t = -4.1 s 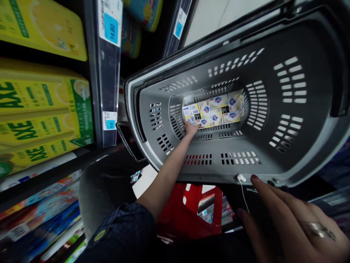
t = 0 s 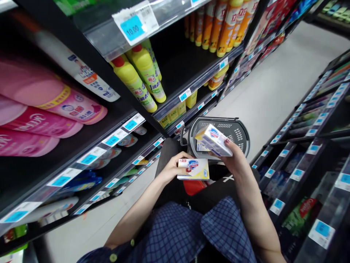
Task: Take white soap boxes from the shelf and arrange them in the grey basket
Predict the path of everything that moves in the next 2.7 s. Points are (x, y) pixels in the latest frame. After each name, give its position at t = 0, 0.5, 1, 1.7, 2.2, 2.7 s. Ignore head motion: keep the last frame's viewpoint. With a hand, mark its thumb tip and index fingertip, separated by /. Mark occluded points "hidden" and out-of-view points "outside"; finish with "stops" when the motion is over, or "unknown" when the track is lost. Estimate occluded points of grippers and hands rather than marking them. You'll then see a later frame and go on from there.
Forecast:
white and yellow soap box: (215, 141) (233, 146) (209, 156) (195, 149) (188, 152) (194, 150)
white and yellow soap box: (194, 169) (190, 159) (187, 162) (193, 162) (189, 167) (193, 166)
left hand: (191, 172)/(191, 160) (185, 157)/(189, 151) (190, 160)/(192, 153) (188, 152)/(188, 146) (177, 149)/(188, 151) (185, 157)/(188, 145)
right hand: (225, 139)/(216, 138) (239, 157)/(222, 139) (211, 170)/(212, 143) (197, 153)/(198, 143) (187, 179)/(192, 141) (198, 172)/(202, 138)

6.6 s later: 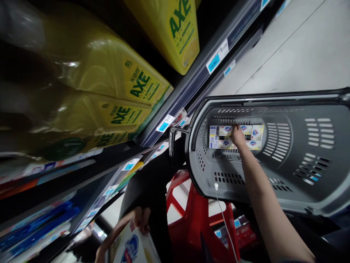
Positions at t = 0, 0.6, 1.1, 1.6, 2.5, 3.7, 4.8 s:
white and yellow soap box: hidden hidden (153, 243) (171, 234) (234, 141) stops
right hand: (231, 136)/(232, 125) (230, 136)/(233, 126) (243, 136)/(245, 126) (179, 262)/(180, 217) (225, 146)/(239, 144) (219, 135)/(228, 125) (224, 143)/(238, 142)

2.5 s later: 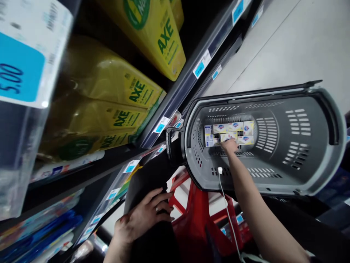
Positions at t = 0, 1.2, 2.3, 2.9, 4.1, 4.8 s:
left hand: (124, 219)/(162, 188) (120, 214)/(161, 187) (121, 214)/(160, 188) (120, 215)/(159, 188) stops
right hand: (220, 143)/(233, 140) (214, 133)/(221, 124) (219, 141)/(232, 138) (219, 141)/(230, 139) (216, 135)/(234, 133) (220, 144)/(232, 141)

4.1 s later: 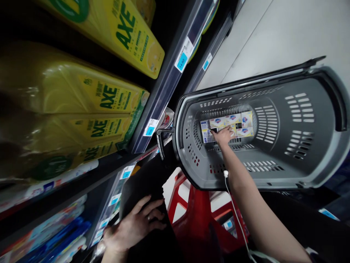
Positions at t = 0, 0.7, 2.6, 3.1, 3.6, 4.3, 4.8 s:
right hand: (213, 130)/(231, 126) (218, 138)/(230, 134) unknown

